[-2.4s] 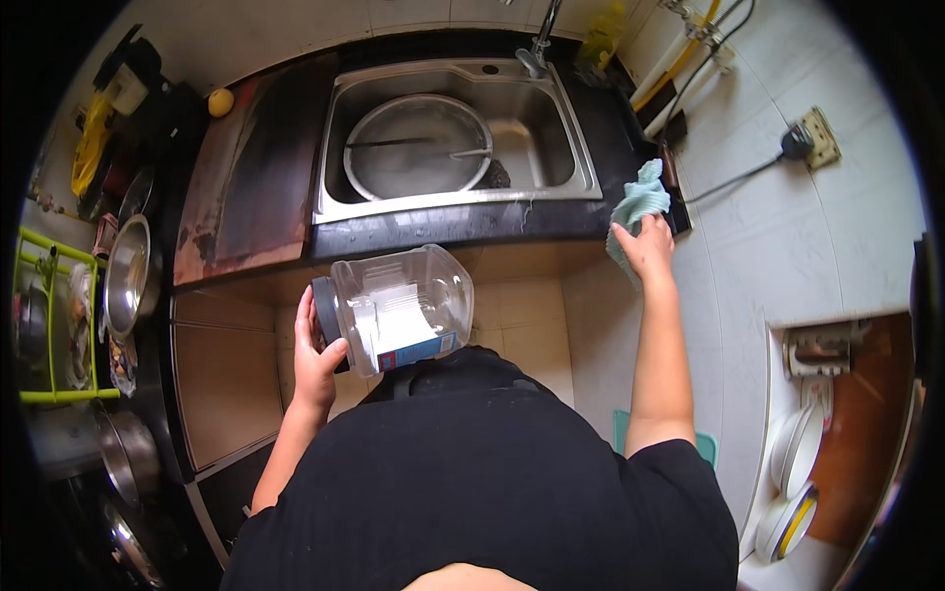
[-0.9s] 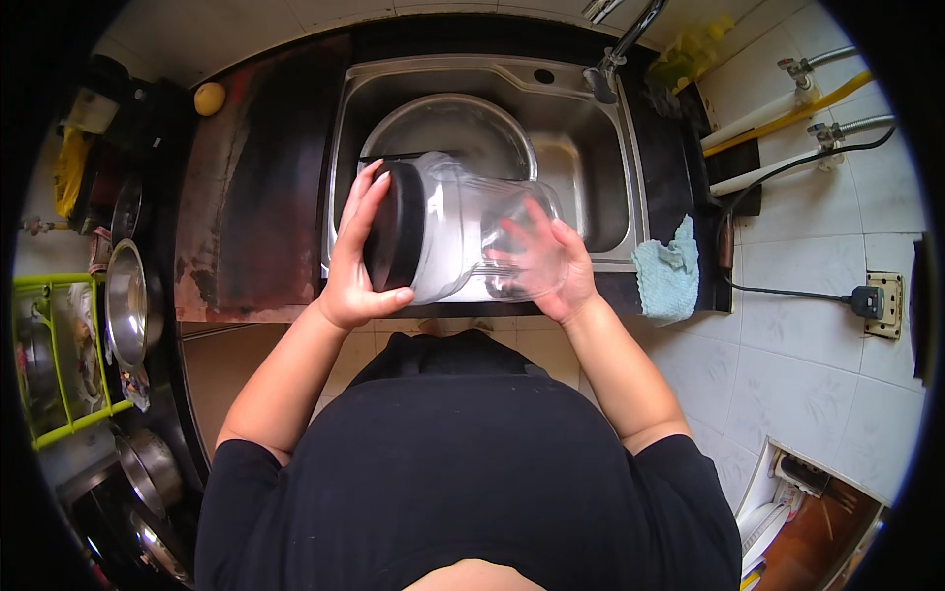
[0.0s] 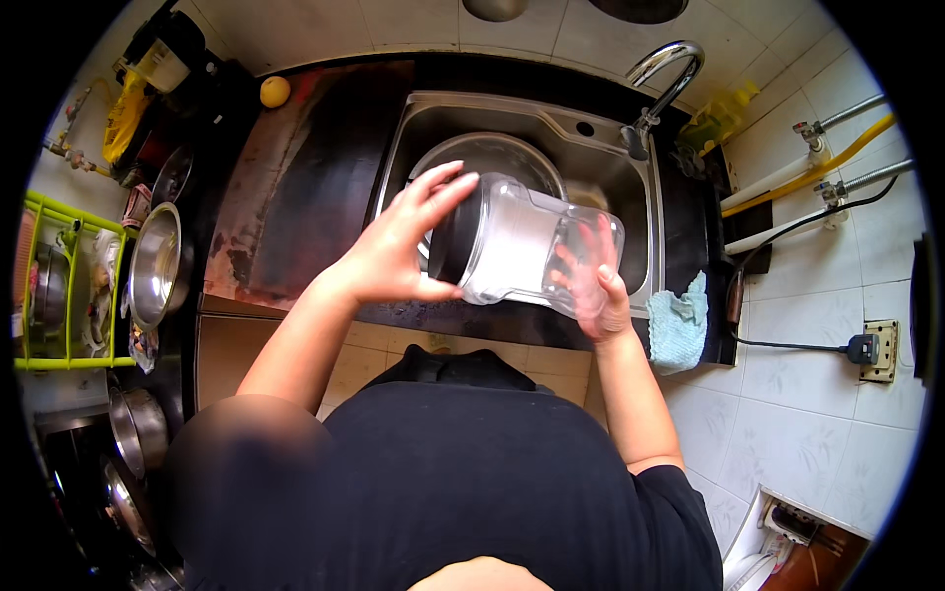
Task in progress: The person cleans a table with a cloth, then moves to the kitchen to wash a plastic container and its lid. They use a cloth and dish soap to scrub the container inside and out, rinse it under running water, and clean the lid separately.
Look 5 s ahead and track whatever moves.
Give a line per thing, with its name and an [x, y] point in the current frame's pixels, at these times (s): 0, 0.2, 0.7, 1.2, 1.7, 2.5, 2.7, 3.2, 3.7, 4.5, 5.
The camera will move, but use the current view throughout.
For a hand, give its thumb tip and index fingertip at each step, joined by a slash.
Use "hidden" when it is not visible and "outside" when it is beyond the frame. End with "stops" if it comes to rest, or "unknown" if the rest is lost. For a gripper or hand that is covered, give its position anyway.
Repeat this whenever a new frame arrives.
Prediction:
clear plastic jar with blue label: [543, 251] [554, 244] [542, 269] [551, 269] [537, 264] [559, 244] [529, 254] [535, 263] [551, 252] [494, 205] [564, 168]
round black jar lid: [455, 232] [464, 219] [460, 264] [470, 251] [444, 245] [317, 234] stops
left hand: [456, 296]/[465, 179] [457, 271]/[436, 171] [462, 310]/[473, 186] [456, 248]/[450, 213] [449, 236]/[449, 197] [414, 217]/[410, 191] [460, 205]/[452, 192] [463, 200]/[461, 206] [505, 270]/[520, 265] [463, 215]/[461, 186] [547, 164]/[533, 151]
right hand: [607, 272]/[602, 217] [616, 269]/[610, 211] [608, 289]/[603, 222] [614, 289]/[606, 230] [608, 286]/[603, 227] [633, 275]/[590, 223] [620, 274]/[580, 223] [627, 290]/[587, 236] [631, 292]/[601, 248] [595, 205]/[603, 200] [612, 175]/[631, 145]

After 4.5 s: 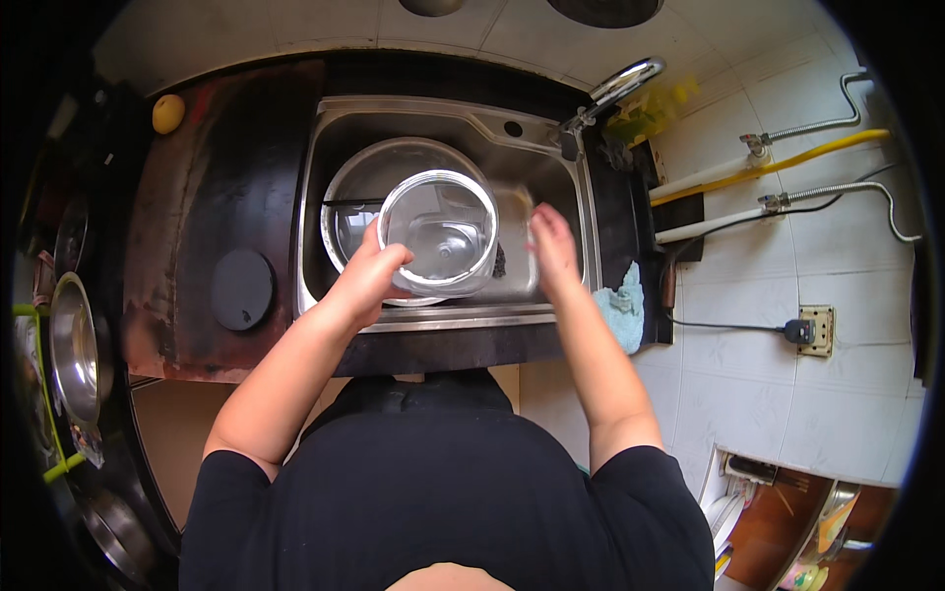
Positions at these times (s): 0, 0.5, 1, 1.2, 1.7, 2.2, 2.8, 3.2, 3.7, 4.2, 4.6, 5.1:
clear plastic jar with blue label: [439, 236] [505, 182] [515, 180] [512, 187] [496, 207] [493, 213] [484, 209] [478, 244] [511, 240] [528, 229] [503, 234] [479, 200]
left hand: [410, 255]/[396, 214] [490, 182]/[469, 164] [466, 133]/[466, 158] [441, 181]/[435, 187] [462, 232]/[429, 210] [419, 222]/[415, 221] [415, 225]/[410, 227] [430, 223]/[423, 219] [456, 239]/[450, 219] [528, 256]/[475, 228] [488, 248]/[449, 232] [473, 222]/[425, 174]
right hand: [534, 216]/[539, 206] [548, 180]/[568, 147] [512, 219]/[552, 156] [508, 220]/[557, 164] [508, 228]/[543, 172] [504, 223]/[532, 171] [516, 203]/[487, 204] [511, 230]/[469, 234] [551, 239]/[525, 231] [502, 288]/[543, 242] [488, 320]/[487, 284] [552, 194]/[549, 186]

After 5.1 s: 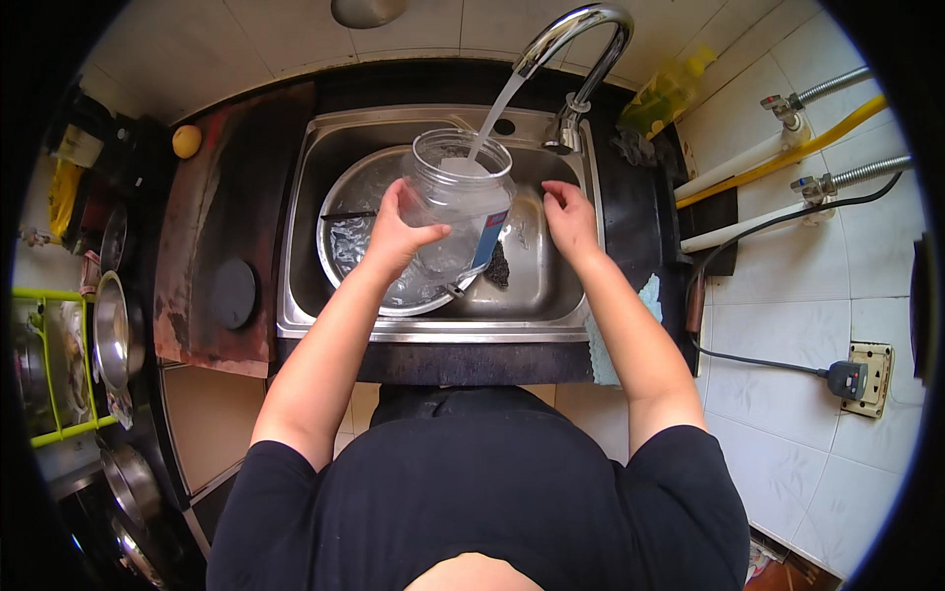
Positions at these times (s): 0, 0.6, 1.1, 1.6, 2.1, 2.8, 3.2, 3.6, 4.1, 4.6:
clear plastic jar with blue label: [456, 207] [470, 247] [483, 260] [585, 247] [646, 238] [505, 240] [391, 296] [333, 322] [325, 341] [352, 336]
light blue cloth: [623, 331] [623, 331] [623, 331] [623, 331] [623, 331] [623, 331] [647, 328] [637, 298] [525, 339] [469, 325]
yellow dish soap bottle: [663, 98] [663, 98] [655, 103] [674, 200] [691, 211] [667, 217] stops
left hand: [444, 231]/[403, 184] [455, 292]/[415, 225] [472, 310]/[425, 237] [559, 287]/[530, 197] [627, 265]/[605, 179] [487, 275]/[458, 193] [376, 336]/[339, 261] [325, 371]/[283, 301] [321, 393]/[270, 323] [352, 368]/[328, 289]
right hand: [546, 196]/[546, 188] [659, 97]/[669, 90] [680, 55]/[675, 62] [725, 146]/[709, 151] [735, 181]/[716, 182] [663, 300]/[665, 296] [696, 305]/[696, 298] [716, 265]/[707, 249] [542, 335]/[544, 314] [372, 344]/[356, 335]

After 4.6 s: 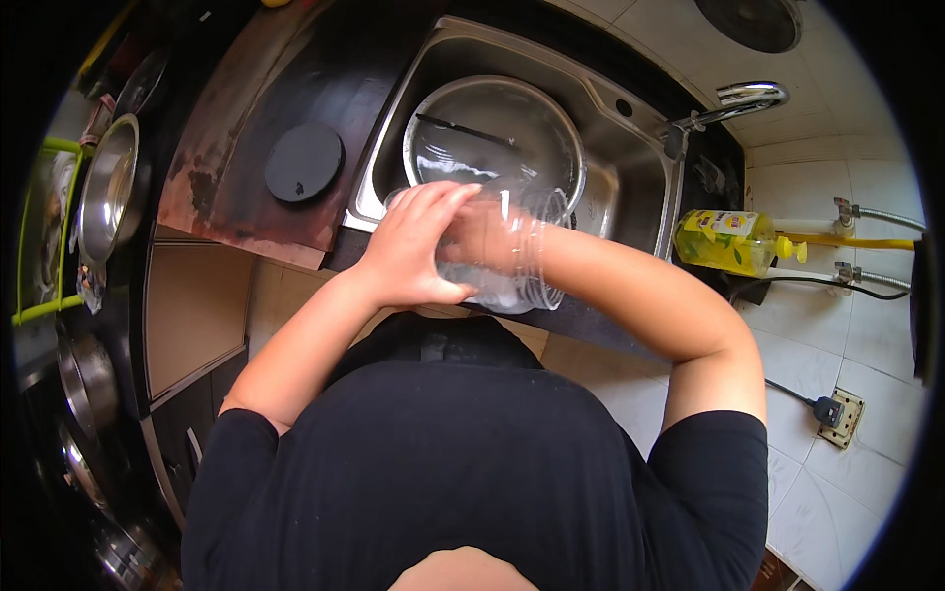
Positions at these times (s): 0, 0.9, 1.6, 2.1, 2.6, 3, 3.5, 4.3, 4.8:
clear plastic jar with blue label: [480, 247] [478, 211] [497, 232] [483, 207] [479, 188] [512, 173] [526, 181] [524, 166] [580, 143]
light blue cloth: [579, 272] [495, 205] [482, 219] [470, 231] [534, 176] [542, 198] [563, 200] [558, 165] [567, 163]
left hand: [459, 282]/[473, 188] [469, 250]/[480, 155] [472, 270]/[485, 175] [467, 248]/[485, 169] [476, 243]/[479, 176] [432, 154]/[461, 149] [435, 173]/[476, 172] [438, 154]/[489, 160] [513, 137]/[549, 153]
right hand: [463, 262]/[442, 248] [560, 231]/[559, 222] [460, 276]/[448, 258] [483, 196]/[454, 190] [561, 140]/[530, 135] [561, 193]/[525, 164] [562, 226]/[542, 198] [613, 136]/[599, 145] [655, 157]/[666, 141]

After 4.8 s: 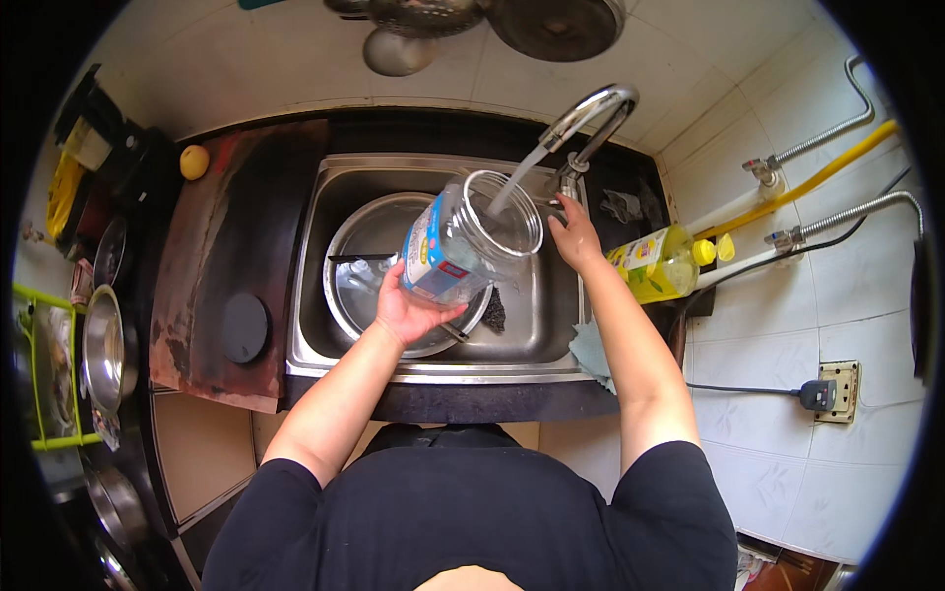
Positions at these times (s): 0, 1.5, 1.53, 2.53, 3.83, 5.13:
clear plastic jar with blue label: [465, 241] [479, 253] [467, 256] [324, 334] [258, 326] [225, 327]
light blue cloth: [455, 266] [474, 263] [462, 267] [314, 331] [257, 351] [226, 335]
left hand: [399, 261]/[443, 259] [286, 339]/[267, 311] [283, 339]/[267, 311] [279, 330]/[284, 297] [254, 333]/[236, 279] [228, 290]/[234, 250]
right hand: [551, 218]/[560, 196] [513, 281]/[515, 264] [502, 286]/[501, 267] [372, 378]/[359, 373] [288, 373]/[268, 361] [219, 293]/[209, 303]

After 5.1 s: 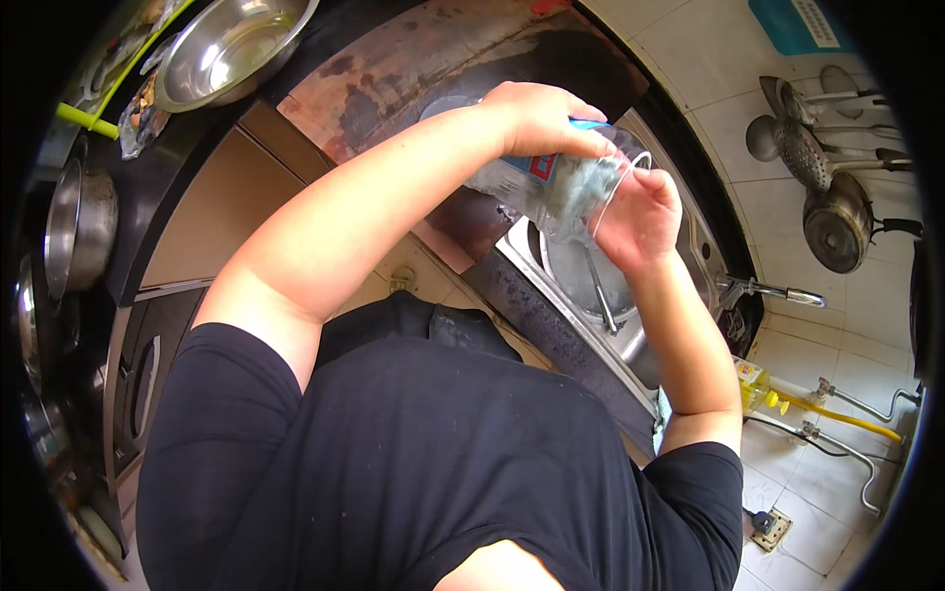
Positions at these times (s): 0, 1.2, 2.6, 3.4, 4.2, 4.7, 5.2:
clear plastic jar with blue label: [543, 170] [555, 177] [555, 199] [549, 188] [587, 208] [579, 181] [565, 178]
light blue cloth: [577, 192] hidden hidden [506, 151] [568, 156] [609, 163] [552, 214]
left hand: [601, 157]/[593, 118] [558, 197]/[568, 123] [517, 260]/[537, 153] [514, 232]/[519, 158] [541, 230]/[597, 156] [523, 207]/[577, 150] [505, 202]/[561, 136]
right hand: [640, 171]/[589, 148] [534, 127]/[510, 125] [514, 241]/[485, 213] [527, 144]/[500, 154] [549, 182]/[530, 168] [684, 164]/[621, 138] [572, 270]/[562, 224]

